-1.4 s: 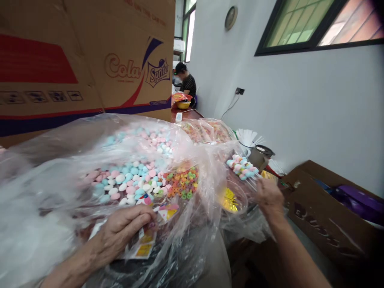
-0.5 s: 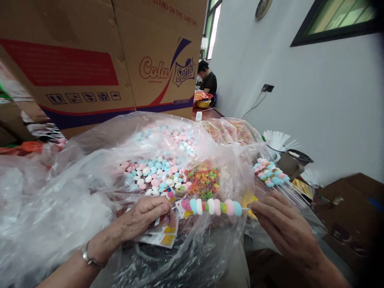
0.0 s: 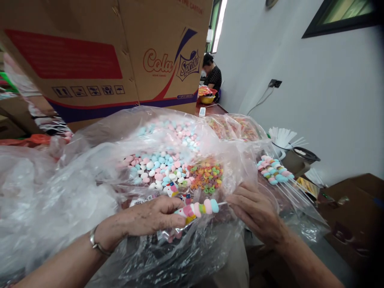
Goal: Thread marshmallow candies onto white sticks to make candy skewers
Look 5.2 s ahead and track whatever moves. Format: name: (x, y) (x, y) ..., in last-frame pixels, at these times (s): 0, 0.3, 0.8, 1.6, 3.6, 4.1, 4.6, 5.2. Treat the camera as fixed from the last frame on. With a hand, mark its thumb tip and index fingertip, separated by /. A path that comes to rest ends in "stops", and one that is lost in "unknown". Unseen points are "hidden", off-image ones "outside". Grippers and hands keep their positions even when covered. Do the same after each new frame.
marshmallow candy skewer: (195, 210) (179, 224) (172, 224) (167, 221) (192, 216) (191, 215) (187, 233) (173, 226)
printed clear candy wrapper: (175, 218) (168, 233) (168, 228) (164, 226) (192, 218) (190, 216) (185, 236) (172, 229)
gold twist tie: hidden hidden hidden hidden hidden hidden (220, 192) (175, 196)
left hand: (190, 223)/(186, 228) (190, 234)/(189, 234) (184, 243)/(181, 232) (181, 190)/(175, 207) (188, 220)/(188, 233) (195, 216)/(187, 228) (199, 210)/(193, 219) (186, 198)/(182, 207)
right hand: (231, 204)/(224, 206) (201, 213)/(202, 222) (194, 214)/(195, 222) (187, 191)/(184, 189) (250, 194)/(242, 195) (255, 192)/(249, 189) (227, 194)/(223, 198) (191, 205)/(187, 217)

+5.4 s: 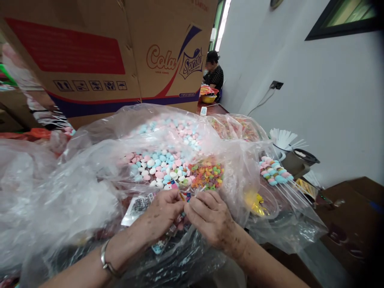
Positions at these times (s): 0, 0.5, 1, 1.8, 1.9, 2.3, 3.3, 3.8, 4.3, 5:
marshmallow candy skewer: (173, 227) (174, 207) (175, 186) hidden hidden hidden hidden hidden hidden hidden
printed clear candy wrapper: (171, 230) (173, 210) (174, 189) hidden hidden hidden hidden hidden hidden hidden
marshmallow candy skewer: hidden hidden hidden hidden hidden hidden hidden (279, 174) (257, 182) (208, 198)
printed clear candy wrapper: hidden hidden hidden hidden hidden (171, 187) (198, 199) (191, 204) (177, 203) (175, 203)
left hand: (190, 206)/(186, 210) (186, 225)/(187, 228) (163, 164)/(181, 177) unknown
right hand: (191, 217)/(183, 210) (188, 220)/(187, 221) (186, 193)/(181, 205) (172, 189)/(168, 178) (172, 190)/(167, 179) (173, 185)/(168, 182) (209, 191)/(218, 208) (296, 181)/(295, 182) unknown

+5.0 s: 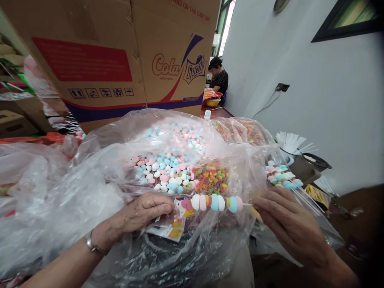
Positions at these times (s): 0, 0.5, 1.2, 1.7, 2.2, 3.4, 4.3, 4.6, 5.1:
marshmallow candy skewer: (213, 203) (201, 216) (184, 225) (180, 224) (176, 232) (165, 245) (174, 246) (201, 225) (193, 220)
printed clear candy wrapper: (179, 207) (182, 218) (172, 237) (174, 227) (170, 241) (161, 249) (173, 248) (200, 226) (193, 221)
left hand: (175, 207)/(169, 224) (182, 218)/(175, 233) (194, 241)/(190, 235) (187, 244)/(186, 232) (194, 230)/(191, 232) (190, 219)/(189, 223) (201, 235)/(190, 248) unknown
right hand: (259, 209)/(248, 206) (238, 210)/(232, 213) (201, 213)/(206, 220) (203, 210)/(211, 222) (191, 216)/(196, 220) (186, 218)/(185, 209) (196, 233)/(196, 231) (230, 216)/(224, 225) (262, 203)/(253, 195)

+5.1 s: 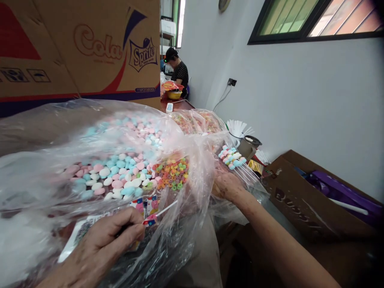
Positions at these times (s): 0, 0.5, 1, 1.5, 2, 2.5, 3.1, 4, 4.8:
marshmallow candy skewer: (144, 224) (130, 239) (116, 245) (116, 245) (118, 244) (117, 248) (132, 242) (108, 252) (126, 172)
printed clear candy wrapper: (144, 226) (128, 241) (113, 248) (115, 249) (116, 248) (116, 251) (130, 245) (105, 254) (126, 174)
gold twist tie: hidden hidden hidden hidden hidden (216, 174) (155, 203) hidden hidden
left hand: (145, 221)/(136, 244) (146, 220)/(139, 234) (140, 217)/(131, 226) (133, 224)/(126, 221) (137, 222)/(129, 228) (140, 224)/(132, 233) (149, 210)/(143, 220) (138, 242)/(140, 244) (53, 156)/(103, 161)
right hand: (218, 184)/(212, 179) (229, 170)/(232, 177) (228, 161)/(228, 163) (231, 188)/(230, 188) (221, 185)/(216, 185) (223, 177)/(217, 176) (157, 204)/(157, 215) (139, 237)/(145, 235) (135, 193)/(130, 206)

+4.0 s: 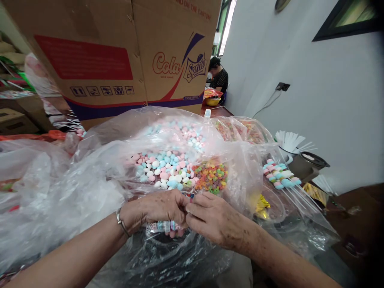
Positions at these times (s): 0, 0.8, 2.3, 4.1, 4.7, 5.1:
marshmallow candy skewer: (164, 227) (184, 166) hidden hidden hidden hidden
printed clear candy wrapper: (163, 227) (184, 168) hidden hidden hidden hidden
marshmallow candy skewer: hidden hidden hidden (306, 166) (213, 198) (206, 205)
printed clear candy wrapper: hidden hidden hidden (184, 202) (176, 202) (180, 207)
left hand: (186, 228)/(187, 231) (143, 145)/(170, 154) (118, 230)/(117, 198) (171, 202)/(172, 214) (169, 198)/(167, 213) (172, 205)/(166, 219)
right hand: (188, 224)/(190, 225) (190, 185)/(185, 195) (178, 190)/(175, 199) (327, 191)/(316, 190) (257, 204)/(247, 202) (246, 204)/(239, 205)

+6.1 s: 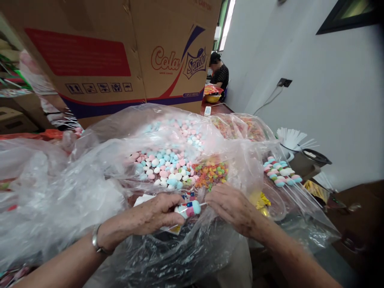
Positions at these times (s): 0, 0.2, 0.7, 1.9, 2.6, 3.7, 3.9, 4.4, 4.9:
marshmallow candy skewer: (183, 212) (179, 213) (177, 214) (177, 214) (171, 222) (180, 212) (183, 215) (184, 219) (190, 225)
printed clear candy wrapper: (177, 214) (175, 217) (173, 217) (174, 219) (169, 224) (180, 214) (183, 216) (183, 220) (189, 226)
left hand: (188, 221)/(187, 219) (191, 220)/(190, 217) (183, 233)/(183, 219) (188, 193)/(181, 202) (192, 205)/(185, 220) (193, 202)/(182, 215) (197, 206)/(183, 219) (199, 208)/(189, 222) (202, 212)/(197, 225)
right hand: (209, 202)/(210, 211) (199, 205)/(201, 210) (199, 205)/(200, 211) (187, 197)/(190, 201) (200, 199)/(193, 202) (266, 196)/(255, 192) (263, 195)/(251, 187) (267, 190)/(266, 198) (308, 187)/(297, 183)

